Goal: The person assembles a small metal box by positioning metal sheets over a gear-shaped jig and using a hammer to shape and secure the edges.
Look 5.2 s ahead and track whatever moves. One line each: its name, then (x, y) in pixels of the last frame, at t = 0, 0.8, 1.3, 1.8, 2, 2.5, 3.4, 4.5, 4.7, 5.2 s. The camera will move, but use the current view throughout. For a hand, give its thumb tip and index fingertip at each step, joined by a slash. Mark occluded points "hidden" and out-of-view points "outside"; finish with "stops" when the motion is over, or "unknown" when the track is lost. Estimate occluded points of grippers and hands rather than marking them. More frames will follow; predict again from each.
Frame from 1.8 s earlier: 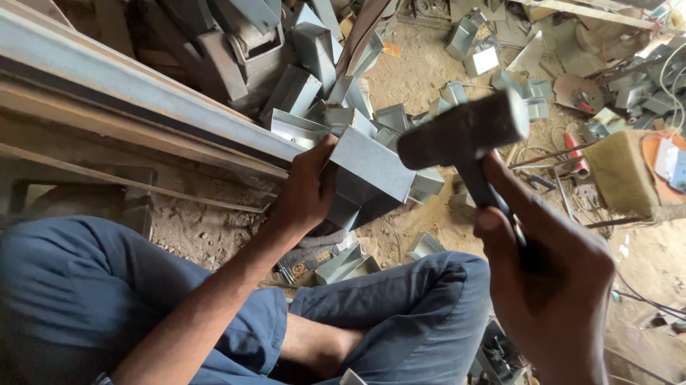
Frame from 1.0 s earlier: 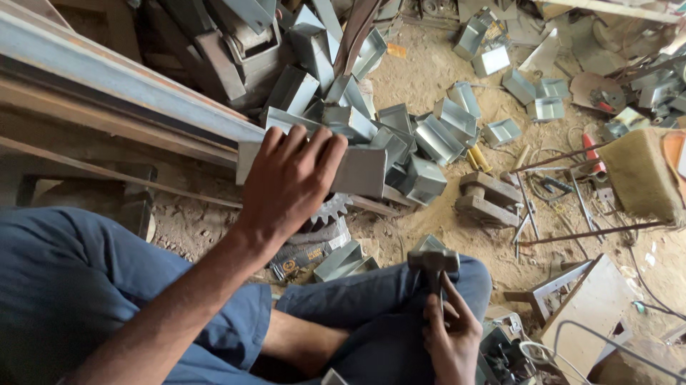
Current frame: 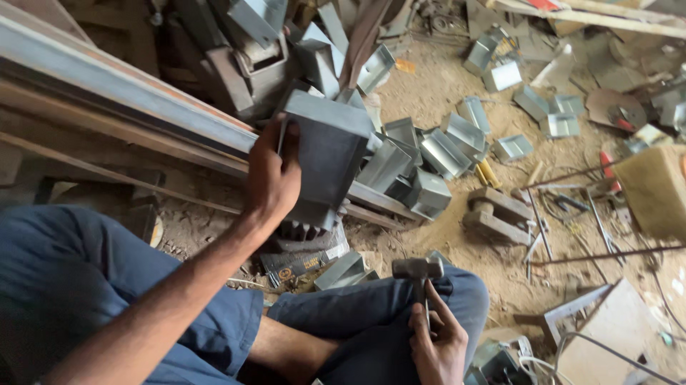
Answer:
gray sheet metal box: (322, 158) (308, 154) (317, 160) (316, 182) (328, 174) (308, 185) (303, 183) (297, 200) (296, 205) (303, 131)
steel hammer with dark handle: (420, 289) (419, 285) (420, 284) (416, 284) (418, 281) (398, 280) (415, 227) (416, 273) (415, 270) (402, 254)
left hand: (297, 126)/(301, 121) (276, 146)/(280, 140) (291, 167)/(289, 150) (292, 241)/(293, 128) (323, 232)/(338, 133) (287, 227)/(322, 151) (281, 224)/(320, 149) (327, 217)/(318, 162) (328, 235)/(322, 163) (330, 178)/(282, 99)
right hand: (416, 310)/(428, 284) (415, 307)/(428, 283) (414, 306)/(429, 280) (412, 303)/(424, 278) (413, 302)/(426, 277) (397, 301)/(409, 265) (416, 248)/(425, 219) (411, 290)/(423, 264) (410, 288)/(423, 263) (400, 278)/(412, 244)

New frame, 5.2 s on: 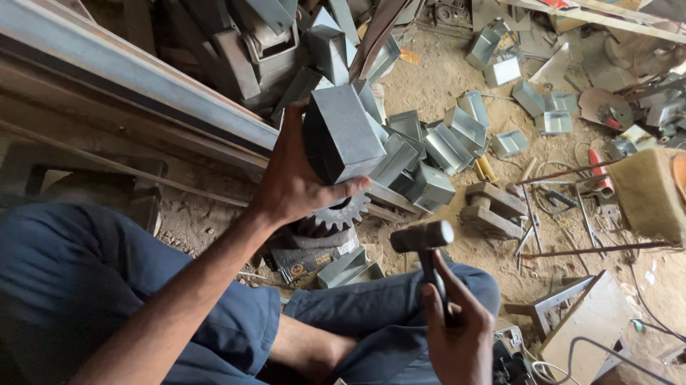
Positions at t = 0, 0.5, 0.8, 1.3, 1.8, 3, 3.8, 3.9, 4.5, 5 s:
gray sheet metal box: (343, 137) (344, 146) (343, 144) (353, 142) (359, 146) (361, 148) (365, 145) (361, 148) (350, 136) (362, 147)
steel hammer with dark handle: (430, 265) (468, 208) (504, 171) (499, 173) (466, 168) (464, 179) (465, 252) (453, 273) (440, 280) (504, 212)
left hand: (368, 187)/(323, 101) (361, 204)/(327, 117) (361, 203)/(325, 115) (374, 188)/(335, 127) (380, 193)/(338, 122) (380, 194)/(345, 124) (379, 194)/(344, 118) (379, 195)/(344, 118) (372, 189)/(330, 109) (382, 196)/(340, 120)
right hand: (428, 290)/(441, 256) (470, 247)/(488, 200) (486, 227)/(504, 174) (500, 220)/(522, 161) (472, 214)/(477, 156) (458, 222)/(462, 174) (462, 283)/(481, 245) (450, 299)/(474, 267) (435, 299)/(452, 273) (490, 255)/(518, 215)

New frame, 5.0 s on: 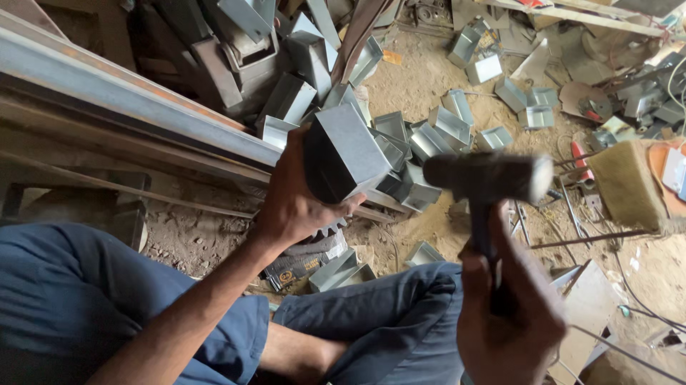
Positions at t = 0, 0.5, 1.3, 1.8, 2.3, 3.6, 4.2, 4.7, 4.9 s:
gray sheet metal box: (345, 154) (349, 154) (351, 157) (336, 159) (325, 162) (327, 162) (343, 156) (344, 159) (348, 162)
steel hammer with dark handle: (485, 214) (456, 174) (448, 298) (424, 284) (417, 286) (419, 283) (431, 277) (446, 253) (550, 203)
left hand: (367, 202)/(322, 129) (368, 202)/(325, 133) (365, 207)/(326, 130) (350, 209)/(320, 133) (344, 215)/(316, 133) (344, 212)/(317, 137) (354, 209)/(326, 136) (356, 213)/(323, 139) (357, 214)/(325, 139)
right hand: (473, 257)/(497, 217) (446, 222)/(454, 172) (440, 318)/(453, 287) (427, 326)/(433, 280) (421, 326)/(430, 283) (424, 315)/(434, 284) (426, 309)/(435, 280) (447, 289)/(462, 252) (528, 259)/(561, 214)

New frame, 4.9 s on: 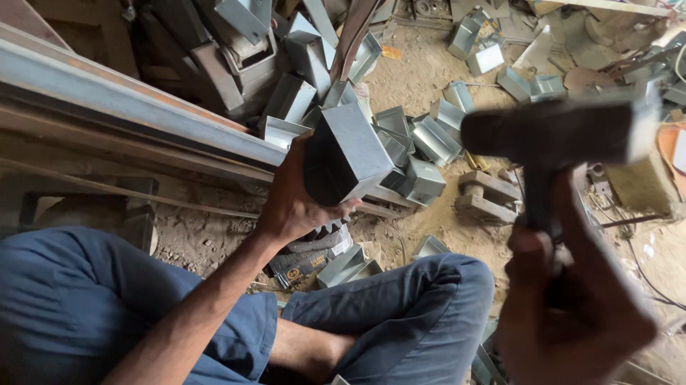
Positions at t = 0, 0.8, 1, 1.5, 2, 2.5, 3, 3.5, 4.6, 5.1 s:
gray sheet metal box: (345, 155) (344, 153) (342, 153) (339, 163) (307, 164) (298, 153) (289, 176) (313, 177) stops
steel hammer with dark handle: (544, 182) (466, 142) (407, 157) (486, 188) (429, 254) (432, 272) (427, 283) (455, 223) (413, 208) (380, 190)
left hand: (358, 206)/(321, 133) (356, 204)/(321, 134) (354, 205)/(321, 134) (343, 203)/(323, 142) (320, 173)/(283, 145) (312, 146)/(223, 112) (321, 156)/(308, 113) (328, 145)/(328, 116) (330, 145)/(324, 116) (330, 141)/(327, 110)
right hand: (525, 239)/(556, 192) (468, 195)/(473, 137) (419, 202)/(415, 154) (470, 232)/(511, 180) (427, 267)/(420, 267) (430, 286)/(423, 270) (435, 302)/(429, 277) (449, 251)/(467, 214) (409, 235)/(410, 208) (391, 212)/(396, 188)

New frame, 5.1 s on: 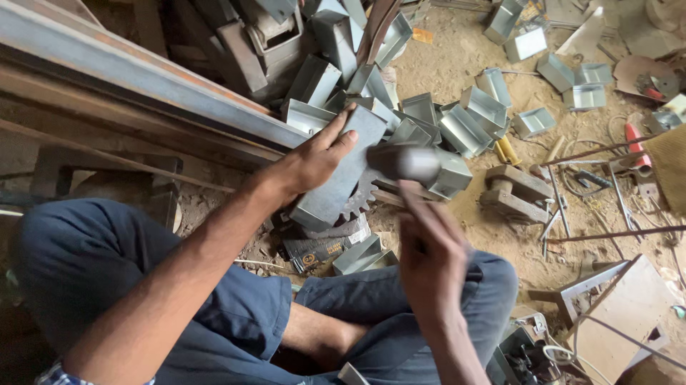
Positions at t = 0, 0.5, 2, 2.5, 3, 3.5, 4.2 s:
gray sheet metal box: (339, 168) (345, 171) (333, 162) (340, 147) (339, 144) (345, 141) (344, 140)
steel hammer with dark handle: (407, 184) (466, 273) (447, 200) (459, 240) (404, 174) (457, 153) (420, 154)
left hand: (357, 130)/(356, 97) (370, 148)/(355, 115) (362, 197)/(365, 123) (364, 207)/(307, 96) (358, 204)/(316, 102) stops
right hand: (417, 208)/(425, 183) (463, 284)/(477, 259) (435, 222)/(457, 190) (457, 274)/(477, 232) (431, 215)/(436, 177) (456, 199)/(470, 155) (457, 196)/(475, 167)

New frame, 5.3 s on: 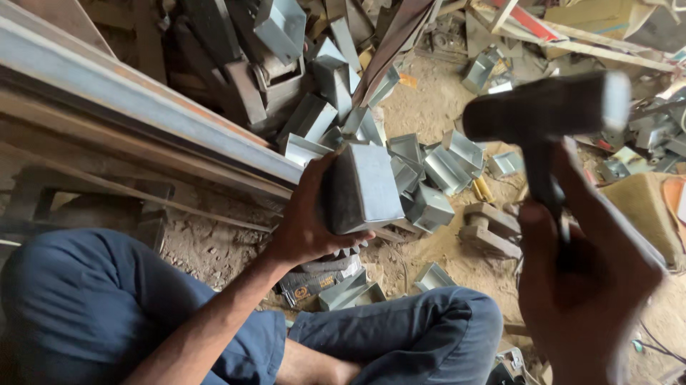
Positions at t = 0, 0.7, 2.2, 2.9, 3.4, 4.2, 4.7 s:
gray sheet metal box: (360, 188) (359, 187) (361, 187) (348, 191) (315, 203) (371, 190) (369, 195)
steel hammer with dark handle: (541, 155) (453, 228) (505, 166) (419, 256) (415, 277) (413, 272) (434, 249)
left hand: (369, 242)/(336, 151) (369, 239)/(335, 149) (369, 243)/(338, 154) (329, 220)/(341, 173) (323, 170)/(301, 175) (438, 166)/(390, 157) (438, 158)/(383, 176)
right hand: (532, 209)/(560, 153) (468, 257)/(465, 232) (492, 212)/(507, 164) (415, 267)/(418, 245) (411, 281)/(406, 263) (413, 288)/(418, 256) (436, 280)/(438, 249)

